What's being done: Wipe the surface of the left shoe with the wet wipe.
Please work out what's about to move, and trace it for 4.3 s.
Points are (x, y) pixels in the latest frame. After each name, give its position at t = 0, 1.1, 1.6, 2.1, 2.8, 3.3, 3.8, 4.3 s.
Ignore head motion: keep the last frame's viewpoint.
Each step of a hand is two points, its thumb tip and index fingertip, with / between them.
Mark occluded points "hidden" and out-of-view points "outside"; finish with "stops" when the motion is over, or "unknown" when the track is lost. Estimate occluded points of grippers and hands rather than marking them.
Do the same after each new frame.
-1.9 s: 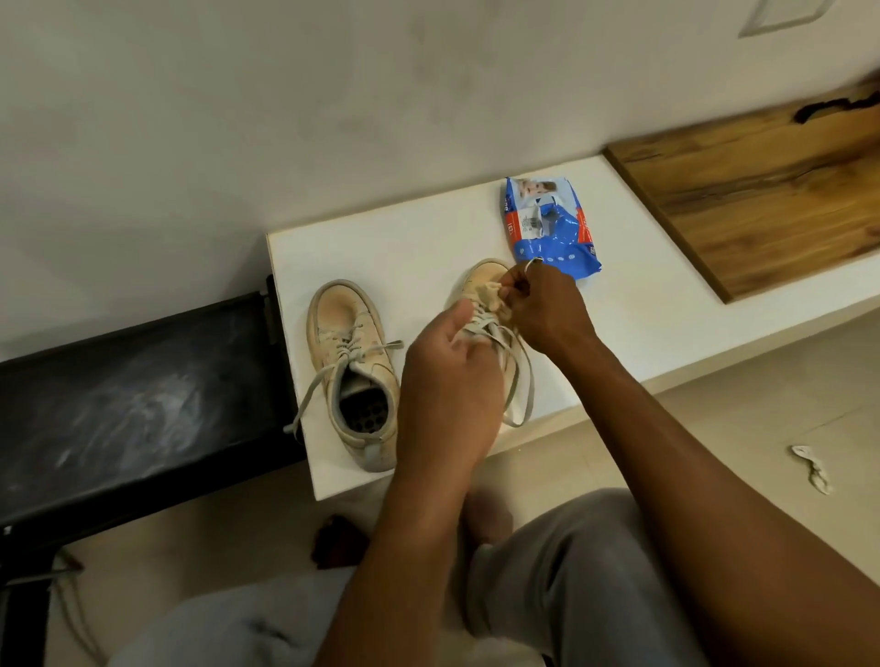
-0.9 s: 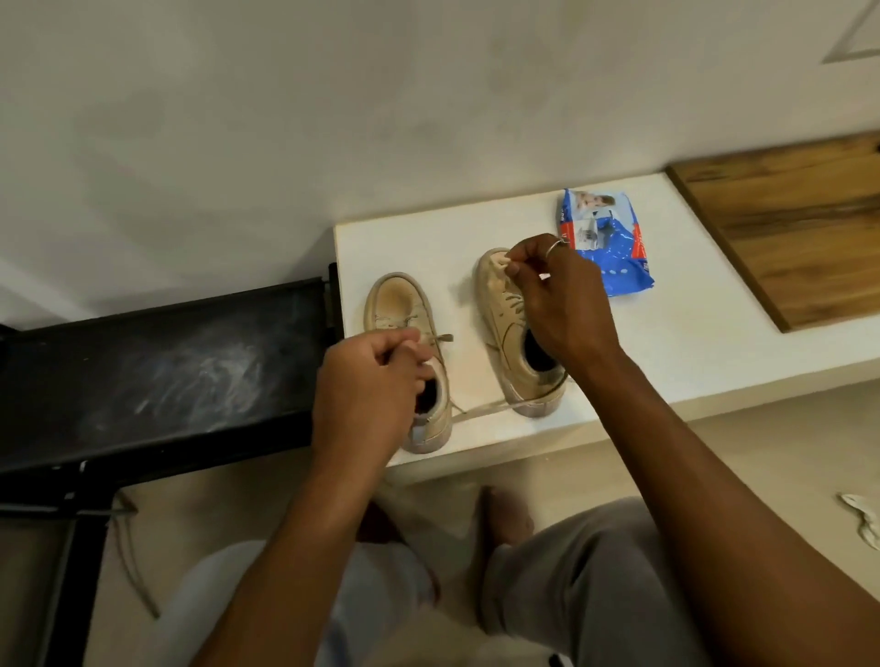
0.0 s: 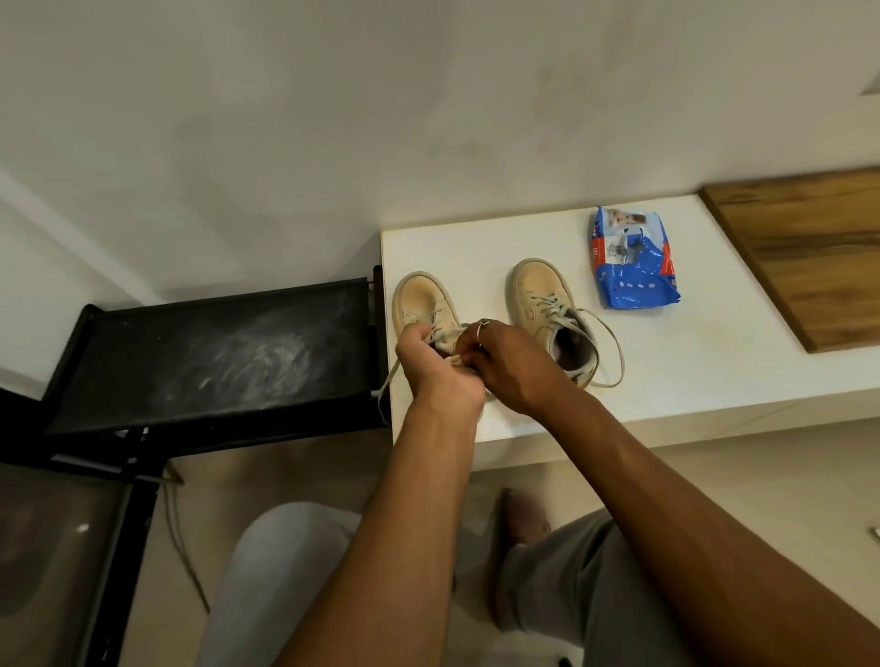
beige lace-up sneaker (left foot): (432, 338) (443, 310) (450, 305) (451, 319) (448, 332) (460, 327) stops
small crumpled wet wipe: (455, 359) (479, 288) (502, 266) (497, 273) (488, 296) (516, 272) (497, 294) (491, 291)
left hand: (439, 319)/(451, 319) (404, 325)/(435, 310) (452, 314)/(453, 303) (462, 324)/(461, 316) (460, 330)/(464, 325) (471, 329)/(475, 324) (467, 333)/(472, 327) (464, 331)/(474, 323)
right hand: (468, 356)/(458, 359) (491, 286)/(486, 286) (506, 272)/(511, 263) (500, 274)/(505, 275) (491, 297)/(495, 299) (521, 262)/(526, 263) (503, 291)/(505, 295) (500, 290)/(499, 290)

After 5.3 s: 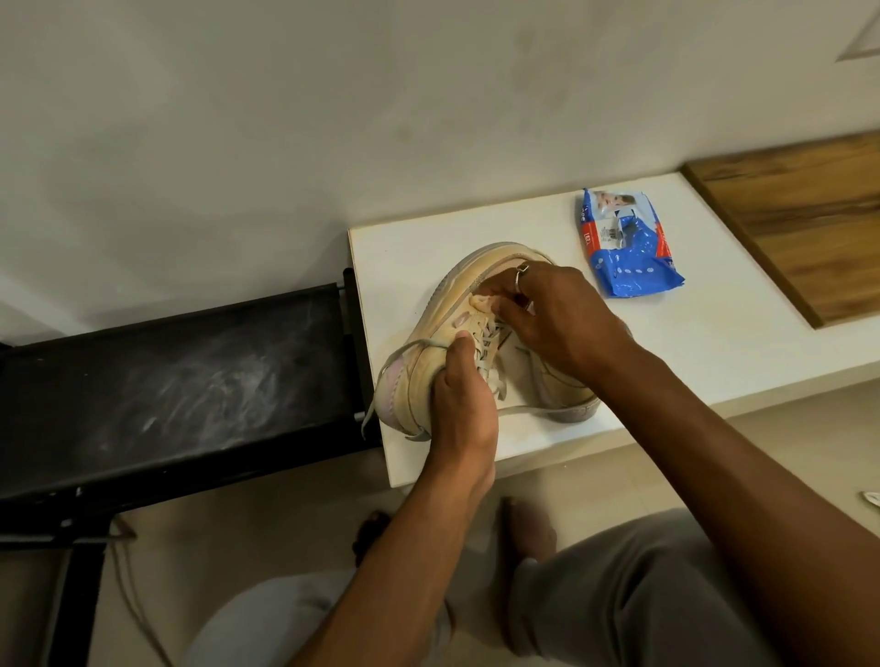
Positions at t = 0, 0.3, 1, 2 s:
left hand: (462, 331)/(464, 322) (460, 328)/(469, 318) (462, 327)/(457, 314) (497, 338)/(499, 355)
right hand: (495, 296)/(478, 285) (507, 293)/(491, 297) (491, 294)/(481, 277) (481, 318)/(467, 307)

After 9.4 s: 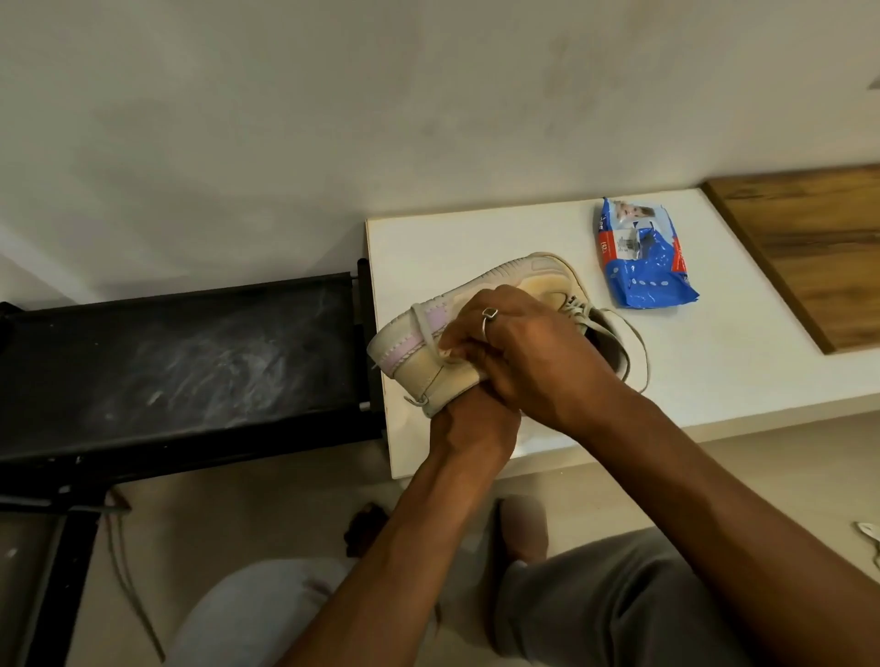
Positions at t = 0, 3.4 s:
left hand: (495, 379)/(491, 343) (491, 395)/(482, 371)
right hand: (459, 348)/(441, 342) (488, 350)/(473, 353)

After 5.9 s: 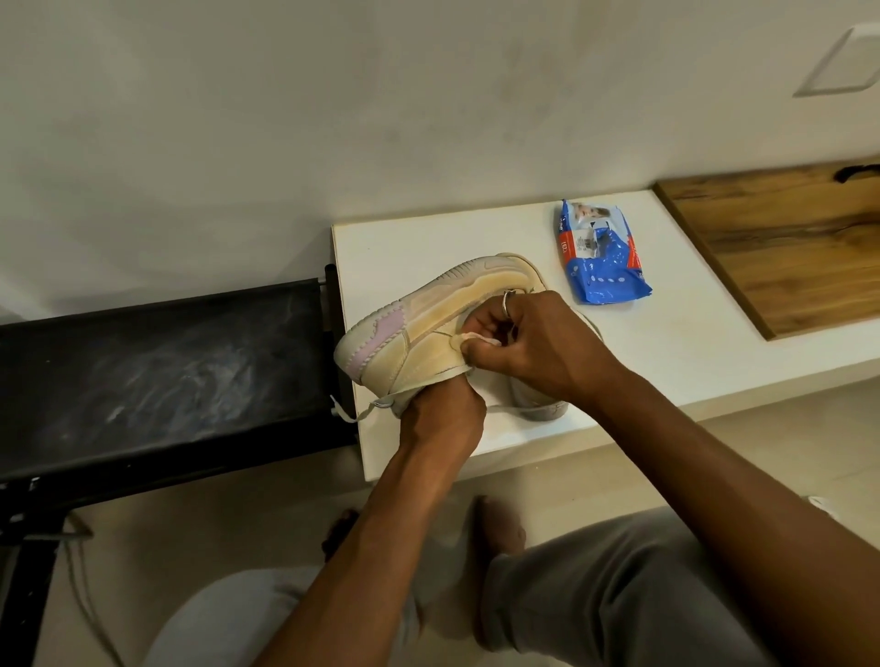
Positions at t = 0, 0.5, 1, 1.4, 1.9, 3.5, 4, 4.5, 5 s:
beige lace-up sneaker (left foot): (437, 326) (436, 325) (432, 329) (429, 325) (430, 327) hidden hidden (422, 326) (421, 357)
small crumpled wet wipe: (473, 340) (471, 317) (457, 346) (446, 344) (449, 345) (431, 320) (451, 310) (452, 288) (444, 316)
left hand: (461, 396)/(463, 371) (448, 385)/(440, 371) (459, 393)/(450, 370) (455, 387)/(446, 353) (461, 392)/(457, 362) unknown
right hand: (464, 340)/(467, 341) (464, 316)/(464, 318) (444, 347)/(439, 344) (431, 344)/(427, 347) (434, 347)/(430, 344) (426, 315)/(430, 310) (444, 303)/(441, 302) (456, 283)/(454, 280) (440, 315)/(438, 311)

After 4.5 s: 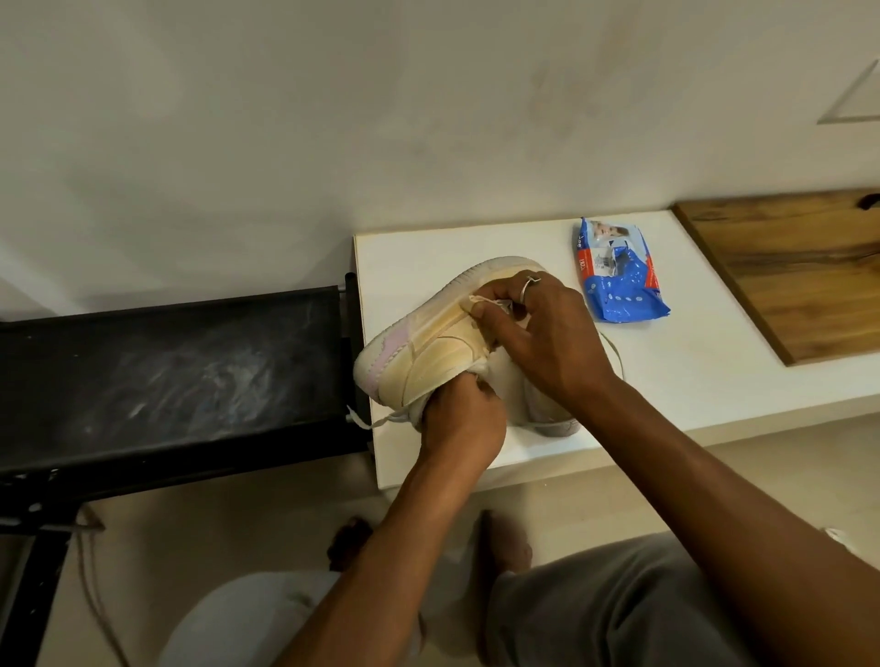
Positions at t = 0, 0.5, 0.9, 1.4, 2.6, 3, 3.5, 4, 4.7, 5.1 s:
beige lace-up sneaker (left foot): (441, 338) (439, 369) stops
small crumpled wet wipe: (474, 303) (463, 329) (464, 316) (442, 325) (436, 334) (435, 332) (434, 330) (440, 325) (448, 318) (452, 338)
left hand: (479, 380)/(469, 357) (481, 400)/(463, 372) (473, 395)/(457, 361) (462, 390)/(453, 365) (445, 367)/(453, 362) (446, 362)/(452, 359) (447, 366)/(455, 358) (440, 364)/(449, 361) (437, 362)/(444, 358) (436, 369)/(443, 367)
right hand: (479, 298)/(476, 294) (460, 327)/(458, 324) (458, 316)/(467, 314) (441, 325)/(453, 323) (438, 333)/(453, 330) (440, 312)/(455, 320) (434, 331)/(447, 333) (443, 302)/(449, 300) (448, 315)/(457, 311) (451, 337)/(464, 333)

